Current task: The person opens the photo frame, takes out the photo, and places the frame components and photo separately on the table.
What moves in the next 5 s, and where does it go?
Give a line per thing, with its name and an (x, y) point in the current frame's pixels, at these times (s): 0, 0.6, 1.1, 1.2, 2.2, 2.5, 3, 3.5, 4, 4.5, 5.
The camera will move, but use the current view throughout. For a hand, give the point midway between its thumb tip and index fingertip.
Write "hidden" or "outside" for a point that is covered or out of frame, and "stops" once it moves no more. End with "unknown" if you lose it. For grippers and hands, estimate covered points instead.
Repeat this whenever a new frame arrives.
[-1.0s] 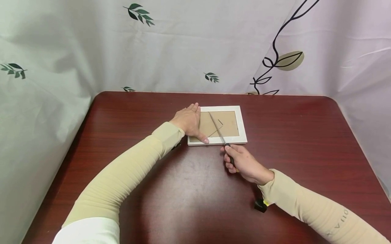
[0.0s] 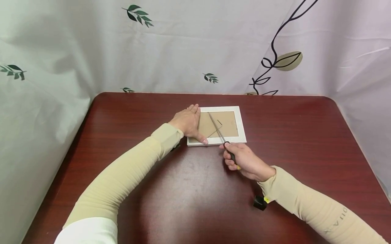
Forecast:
screwdriver with black and yellow handle: (225, 141) (228, 135) (227, 137) (226, 138) (236, 135) (240, 133) (255, 133) (280, 132) (302, 136) (306, 137) (305, 138)
right hand: (220, 149) (225, 140) (223, 142) (223, 144) (233, 144) (239, 143) (257, 140) (282, 138) (304, 141) (309, 142) (310, 142)

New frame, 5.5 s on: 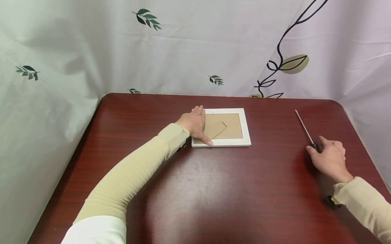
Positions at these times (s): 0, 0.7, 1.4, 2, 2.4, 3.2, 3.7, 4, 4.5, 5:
left hand: (206, 125) (203, 118) (199, 117) (198, 119) (197, 122) (197, 130) (197, 139) (199, 143) (204, 148) (204, 149)
right hand: (314, 142) (252, 139) (237, 144) (238, 142) (240, 137) (237, 128) (237, 123) (236, 121) (236, 117) (235, 115)

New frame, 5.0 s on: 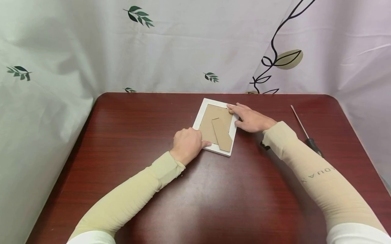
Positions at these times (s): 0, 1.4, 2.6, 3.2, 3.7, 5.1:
white picture frame: (216, 126) (215, 126) (218, 120) (216, 112) (216, 108) (214, 107)
brown backing board with stand: (216, 126) (215, 125) (218, 120) (218, 113) stops
left hand: (200, 146) (192, 142) (195, 133) (190, 120) (198, 128) (210, 127)
right hand: (230, 113) (235, 105) (237, 101) (236, 98) (233, 96) (229, 94)

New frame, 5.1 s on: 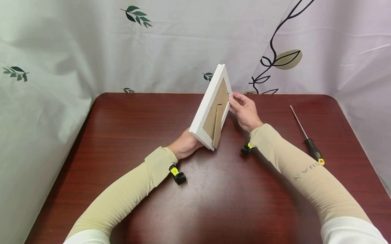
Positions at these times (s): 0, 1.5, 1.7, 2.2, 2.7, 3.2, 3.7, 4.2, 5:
white picture frame: (213, 107) (221, 108) (225, 112) (227, 115) (226, 119) (224, 120) (221, 125) (223, 126) (223, 129)
photo of a potted plant: hidden hidden (219, 115) (222, 116) (223, 118) (222, 119) (220, 124) (222, 125) (222, 129)
right hand: (228, 95) (234, 85) (237, 84) (244, 81) (241, 88) (236, 103) (234, 114) (233, 120) (233, 125)

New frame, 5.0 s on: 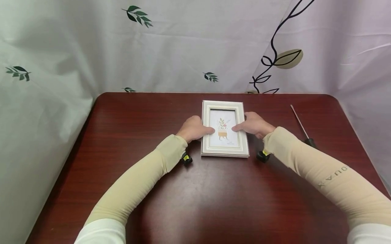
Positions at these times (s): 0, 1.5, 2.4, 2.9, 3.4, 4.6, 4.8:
white picture frame: (224, 128) (222, 126) (203, 121) (187, 120) (175, 122) (157, 125) (157, 125)
left hand: (206, 132) (204, 131) (185, 125) (169, 124) (155, 123) (138, 125) (138, 126)
right hand: (234, 124) (234, 120) (218, 109) (202, 111) (188, 114) (169, 123) (168, 123)

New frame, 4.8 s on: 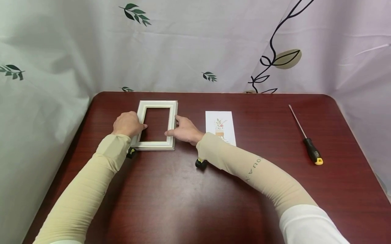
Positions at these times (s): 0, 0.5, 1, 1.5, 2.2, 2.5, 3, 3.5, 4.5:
brown backing board with stand: (206, 149) (206, 149) (206, 149) (206, 149) (205, 150) (206, 151) (207, 150) (213, 135) hidden
photo of a potted plant: (221, 127) (221, 127) (221, 127) (221, 127) (219, 131) (220, 131) (222, 130) (228, 129) (239, 130)
left hand: (136, 126) (136, 124) (155, 108) (200, 127) (212, 137) stops
right hand: (167, 123) (168, 123) (186, 117) (207, 126) (212, 135) (213, 135) (219, 134) (226, 133) (238, 133)

